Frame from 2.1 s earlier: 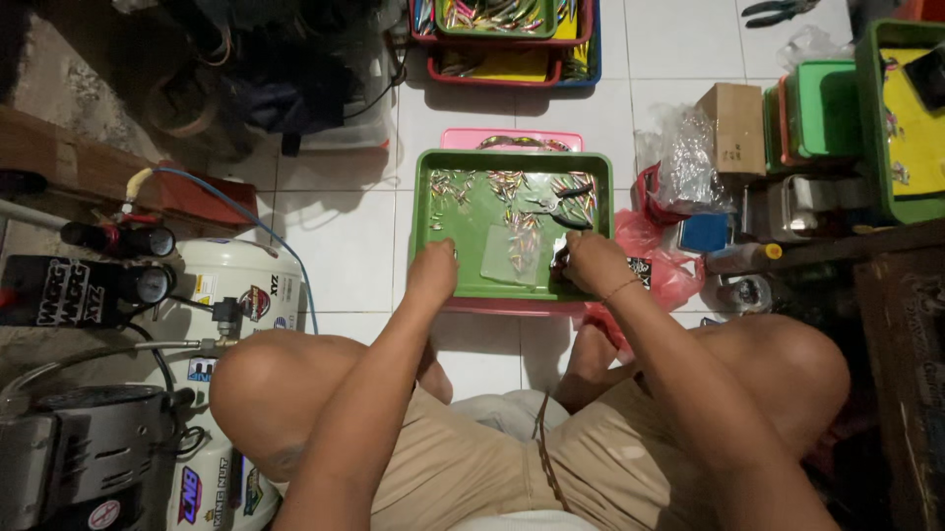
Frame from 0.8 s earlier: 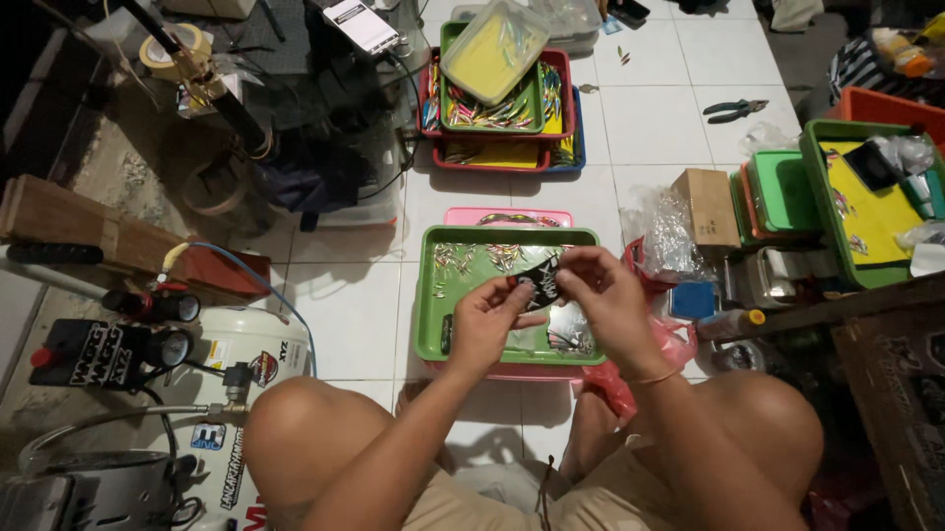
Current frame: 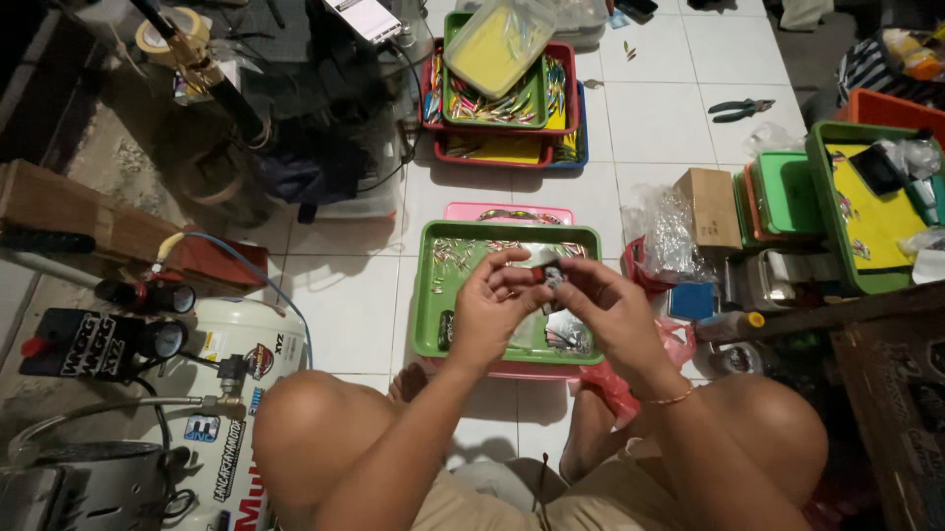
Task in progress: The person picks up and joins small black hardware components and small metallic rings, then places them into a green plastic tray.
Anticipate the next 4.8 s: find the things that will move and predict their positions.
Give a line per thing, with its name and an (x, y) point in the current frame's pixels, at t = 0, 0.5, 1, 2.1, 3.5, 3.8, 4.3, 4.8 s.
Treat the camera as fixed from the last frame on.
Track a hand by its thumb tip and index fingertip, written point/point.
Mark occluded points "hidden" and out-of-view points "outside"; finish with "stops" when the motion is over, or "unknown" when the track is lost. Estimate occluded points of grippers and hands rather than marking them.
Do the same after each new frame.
black printed label card: (546, 279) (559, 286) (552, 286) (552, 291) (535, 278) (537, 284) (545, 289) (540, 299)
left hand: (555, 293)/(527, 255) (554, 288)/(542, 269) (547, 287)/(535, 278) (549, 291)/(538, 282) (531, 280)/(523, 274) (538, 283)/(532, 278) (548, 290)/(547, 288) (539, 305)/(543, 298)
right hand: (556, 289)/(558, 260) (570, 277)/(566, 268) (558, 275)/(555, 274) (564, 271)/(561, 267) (542, 285)/(543, 287) (546, 296)/(550, 293) stops

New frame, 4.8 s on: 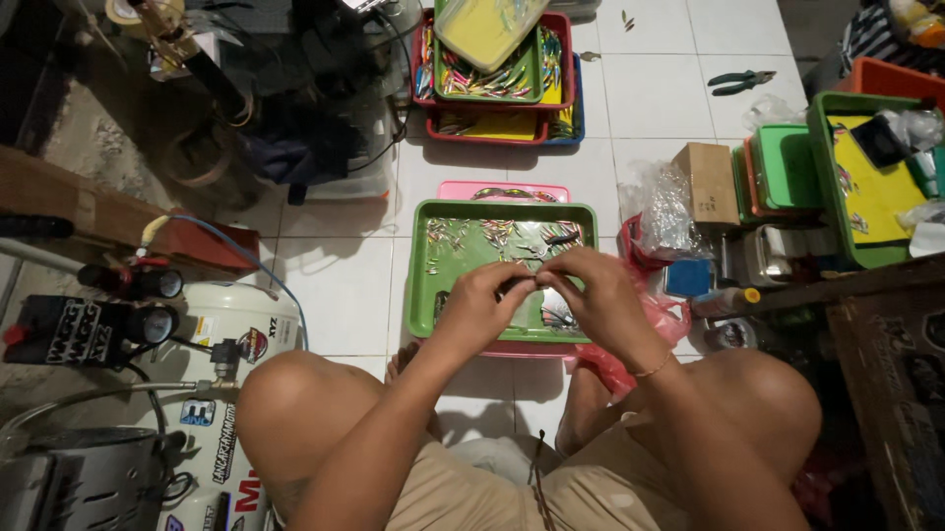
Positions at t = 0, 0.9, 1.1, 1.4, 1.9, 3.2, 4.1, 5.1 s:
black printed label card: (532, 277) (453, 287) (455, 290) (453, 294) (449, 299) hidden hidden hidden
small stack of black printed cards: (557, 311) (557, 311) (557, 311) (557, 311) (557, 311) (557, 311) (549, 304) (539, 279)
left hand: (531, 284)/(534, 276) (453, 298)/(439, 283) (456, 303)/(442, 278) (451, 307)/(443, 290) (444, 309)/(435, 289) (467, 291)/(456, 281) (445, 306)/(448, 296) (508, 271)/(503, 270)
right hand: (538, 278)/(535, 271) (544, 316)/(558, 289) (553, 309)/(559, 290) (558, 306)/(561, 291) (558, 307)/(561, 292) (556, 317)/(562, 291) (562, 308)/(560, 292) (525, 304)/(530, 265)

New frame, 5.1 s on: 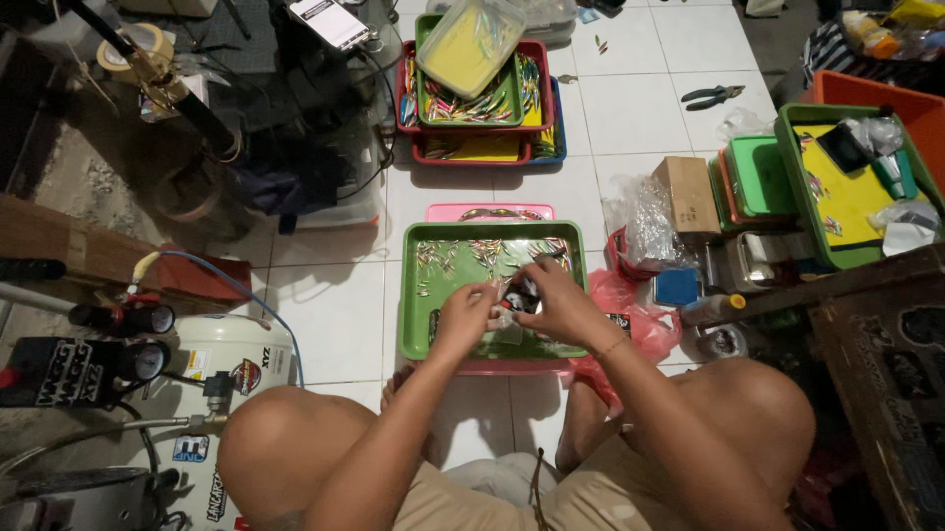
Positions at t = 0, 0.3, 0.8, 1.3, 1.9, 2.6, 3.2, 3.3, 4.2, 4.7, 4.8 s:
small stack of black printed cards: (521, 295) (517, 289) (520, 287) (519, 294) (541, 316) (540, 326) stops
black printed label card: hidden hidden hidden hidden hidden (506, 276) (514, 284) (515, 285) (523, 289) stops
left hand: (499, 289)/(494, 289) (499, 283)/(498, 282) (501, 283)/(496, 282) (503, 285)/(500, 284) (487, 281)/(487, 280) (508, 284)/(495, 272) (508, 283)/(493, 262) (508, 283)/(500, 268) (518, 293)/(509, 276) stops
right hand: (516, 321)/(519, 283) (511, 313)/(507, 272) (522, 313)/(517, 274) (520, 315)/(518, 281) (546, 328)/(553, 305) (502, 297)/(511, 263) (514, 293)/(519, 263) (514, 294)/(520, 263) (522, 275)/(523, 267) (522, 277)/(524, 272) (523, 277)/(525, 274)

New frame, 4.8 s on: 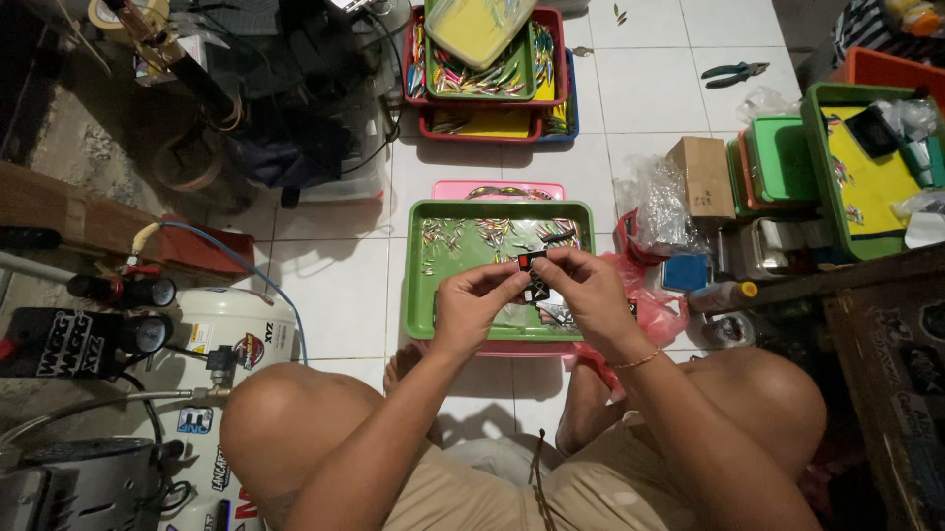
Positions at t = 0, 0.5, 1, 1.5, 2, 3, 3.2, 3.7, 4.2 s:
black printed label card: (533, 274) (533, 278) (532, 277) (529, 275) (528, 273) (513, 280) (512, 278) (525, 275) (518, 283)
left hand: (523, 278)/(518, 264) (524, 280)/(518, 266) (524, 278)/(518, 266) (524, 278)/(516, 266) (521, 277)/(514, 267) (519, 269)/(513, 265) (515, 269)/(515, 264) (511, 269)/(513, 270) (525, 298)/(527, 288)
right hand: (534, 261)/(536, 258) (531, 263)/(531, 265) (541, 259)/(535, 260) (531, 263)/(528, 265) (528, 268)/(531, 274) (520, 295)/(523, 293) (520, 286)/(517, 282) (532, 267)/(530, 261) (526, 279)/(527, 275)

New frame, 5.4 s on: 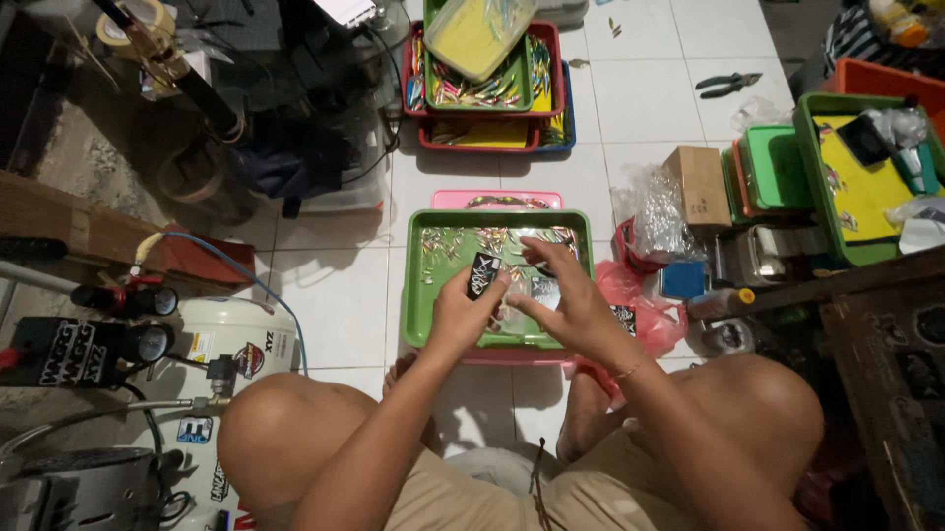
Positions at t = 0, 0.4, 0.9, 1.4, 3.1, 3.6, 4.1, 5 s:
black printed label card: (483, 276) (460, 277) (452, 299) (451, 298) hidden hidden hidden hidden
left hand: (509, 281)/(501, 289) (472, 287)/(449, 285) (459, 312)/(441, 317) (450, 313)/(443, 320) (493, 283)/(469, 257) (485, 296)/(464, 265) (495, 298)/(474, 267) (485, 297)/(467, 269)
right hand: (509, 303)/(523, 240) (548, 310)/(544, 267) (548, 322)/(550, 291) (546, 324)/(552, 296) unknown

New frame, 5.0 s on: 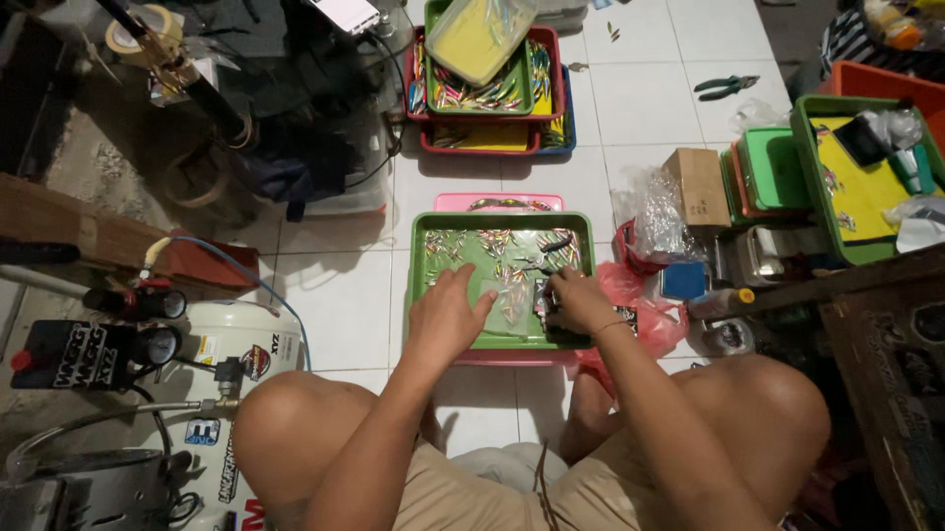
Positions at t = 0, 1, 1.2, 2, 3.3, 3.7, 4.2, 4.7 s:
black printed label card: hidden hidden hidden hidden (522, 258) (532, 277) stops
left hand: (491, 297)/(472, 270) (494, 302)/(475, 276) (494, 304)/(475, 278) (496, 306)/(477, 281) (514, 272)/(505, 247) (533, 280)/(522, 260) stops
right hand: (550, 325)/(554, 290) (542, 321)/(550, 290) (541, 323)/(550, 290) (555, 315)/(560, 294) (525, 282)/(532, 251) (535, 268)/(536, 252) (533, 268)/(538, 262) (540, 261)/(536, 258)

